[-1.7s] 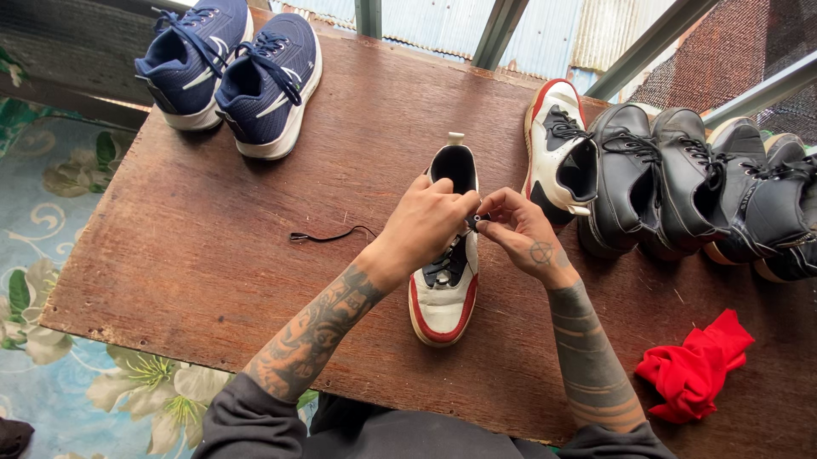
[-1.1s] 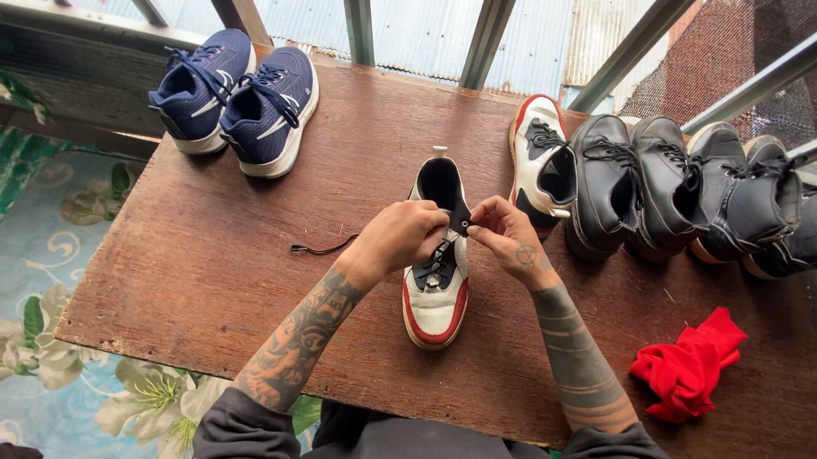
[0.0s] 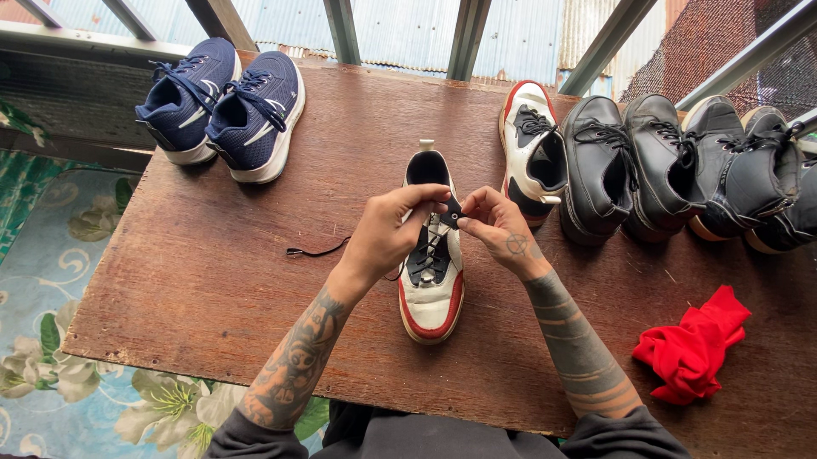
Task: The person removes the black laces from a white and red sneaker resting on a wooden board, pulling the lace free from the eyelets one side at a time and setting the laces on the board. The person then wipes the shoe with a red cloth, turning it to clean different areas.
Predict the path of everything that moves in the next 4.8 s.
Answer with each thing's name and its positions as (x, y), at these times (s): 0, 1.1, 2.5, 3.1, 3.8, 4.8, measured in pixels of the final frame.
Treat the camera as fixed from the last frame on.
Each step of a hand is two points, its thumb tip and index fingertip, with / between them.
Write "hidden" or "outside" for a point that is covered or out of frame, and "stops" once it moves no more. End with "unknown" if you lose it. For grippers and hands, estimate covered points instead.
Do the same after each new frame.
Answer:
left hand: (434, 205)/(447, 187) (427, 226)/(432, 223) (439, 221)/(440, 218) (390, 232)/(407, 192) (407, 256)/(408, 237) (412, 240)/(413, 230)
right hand: (460, 222)/(465, 211) (457, 222)/(460, 208) (452, 223)/(455, 216) (619, 252)/(620, 258) (451, 239)/(452, 220) (436, 247)/(441, 237)

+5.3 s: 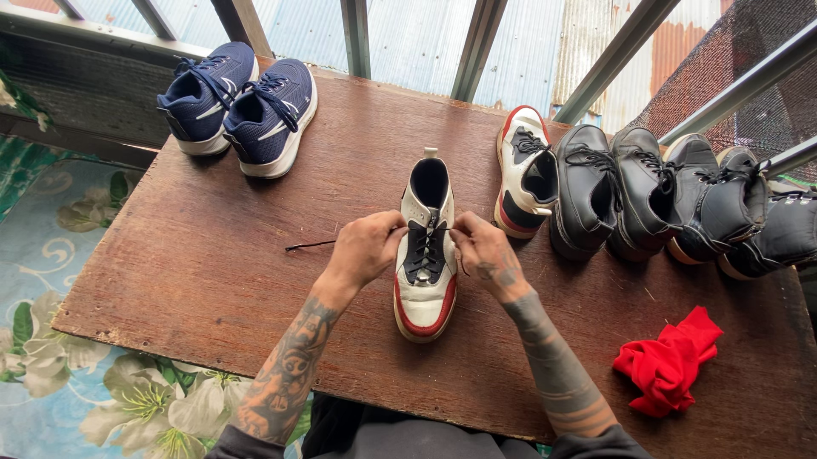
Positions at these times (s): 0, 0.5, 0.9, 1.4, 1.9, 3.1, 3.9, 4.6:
white and red sneaker: (425, 249) (433, 245) (433, 245) (433, 245) (440, 232) (435, 235) (434, 231) (423, 235)
black shoelace: (425, 242) (429, 241) (435, 239) (439, 232) (438, 221) (429, 221) (416, 218) (418, 223)
left hand: (405, 228)/(402, 230) (400, 239)/(393, 212) (497, 299)/(504, 287) (478, 287)/(493, 262) (415, 216)/(434, 198) (421, 216)/(427, 208) (287, 209)/(283, 213) (408, 217)/(407, 213)
right hand: (455, 230)/(457, 236) (485, 261)/(480, 257) (541, 294)/(520, 289) (567, 269)/(554, 261) (450, 202)/(446, 189) (432, 210)/(436, 211) (437, 222)/(428, 196) (436, 226)/(423, 211)

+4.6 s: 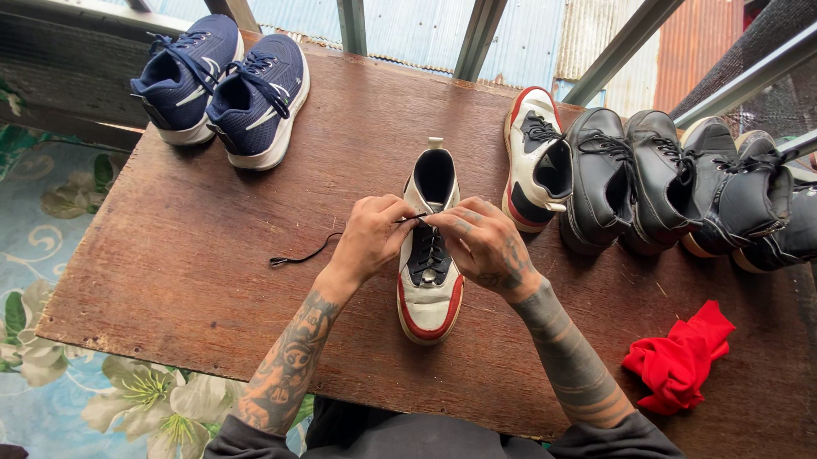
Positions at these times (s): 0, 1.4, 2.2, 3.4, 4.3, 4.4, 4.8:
white and red sneaker: (430, 246) (428, 246) (437, 249) (438, 247) (441, 247) (441, 246) (449, 244)
black shoelace: (424, 229) (340, 251) (431, 235) (441, 238) (443, 241) (444, 241) (453, 229)
left hand: (412, 221)/(411, 216) (336, 271)/(343, 275) (407, 222)/(409, 227) (443, 216)/(461, 205) (457, 210)/(454, 211) (458, 211)/(455, 210) (458, 194)/(459, 194)
right hand: (443, 234)/(429, 219) (341, 262)/(349, 257) (449, 216)/(447, 195) (462, 218)/(464, 194) (468, 223)/(467, 194) (466, 223)/(468, 195) (510, 242)/(504, 222)

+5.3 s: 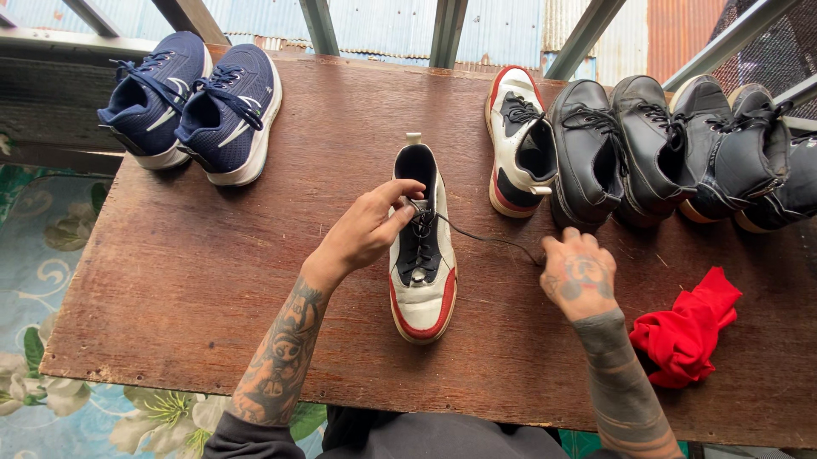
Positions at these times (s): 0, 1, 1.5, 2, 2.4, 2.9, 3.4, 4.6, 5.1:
black shoelace: (431, 223) (410, 225) (412, 232) (408, 224) (401, 235) (394, 301) (409, 302) (433, 256) (433, 243)
left hand: (409, 208)/(420, 187) (344, 228)/(359, 219) (401, 212)/(400, 211) (352, 212)/(347, 217) (359, 274)/(351, 279) (388, 379)/(387, 371) (394, 323)/(399, 295) (435, 254)/(432, 235) (441, 248)/(432, 241)
right hand: (555, 266)/(549, 249) (453, 240)/(460, 236) (426, 224)/(429, 217) (463, 225)/(465, 231) (457, 271)/(465, 275) (449, 353)/(450, 358) (444, 316)/(426, 304) (458, 261)/(441, 244) (452, 238)/(459, 211)

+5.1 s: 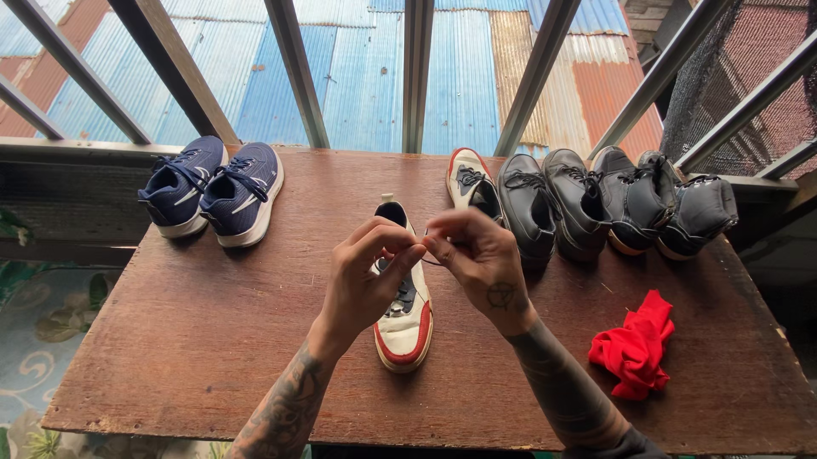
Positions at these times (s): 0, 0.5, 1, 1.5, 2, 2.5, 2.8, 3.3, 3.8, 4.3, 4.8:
black shoelace: (416, 250) (404, 260) (399, 266) (407, 263) (405, 257) (402, 253) (401, 258) (398, 257) (398, 261) (396, 255) (397, 249)
left hand: (422, 248)/(414, 244) (408, 240)/(402, 248) (243, 272)/(246, 281) (310, 268)/(304, 248) (395, 259)/(390, 254) (364, 249)/(359, 256) (384, 260)/(378, 262) (388, 249)/(385, 249) (382, 260)/(379, 263) (387, 254)/(391, 253) (389, 245)/(395, 236)
right hand: (430, 241)/(435, 221) (406, 254)/(404, 238) (523, 249)/(523, 255) (474, 274)/(482, 256) (414, 251)/(417, 246) (442, 246)/(447, 248) (427, 255)/(428, 247) (401, 253)/(411, 255) (418, 261)/(421, 265) (416, 241)/(408, 246) (414, 237)/(403, 234)

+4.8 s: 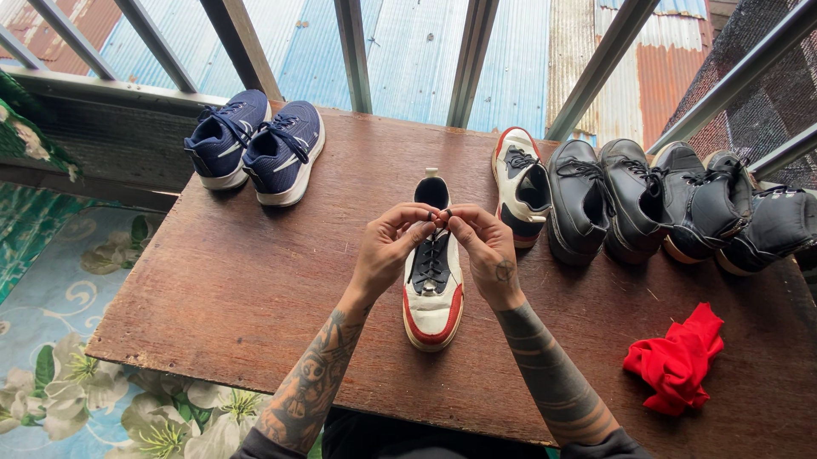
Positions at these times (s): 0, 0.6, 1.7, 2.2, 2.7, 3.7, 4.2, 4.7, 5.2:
left hand: (429, 227)/(435, 219) (433, 226)/(441, 220) (452, 225)/(452, 218) (449, 222)/(444, 222) (439, 210)/(439, 219) (372, 219)/(367, 233) (338, 202)/(337, 215) (400, 207)/(422, 180) (382, 226)/(398, 218)
right hand: (456, 222)/(444, 217) (449, 221)/(443, 211) (454, 240)/(450, 230) (449, 240)/(453, 232) (452, 224)/(455, 217) (517, 233)/(515, 234) (541, 230)/(539, 236) (484, 255)/(492, 226) (460, 324)/(466, 273)

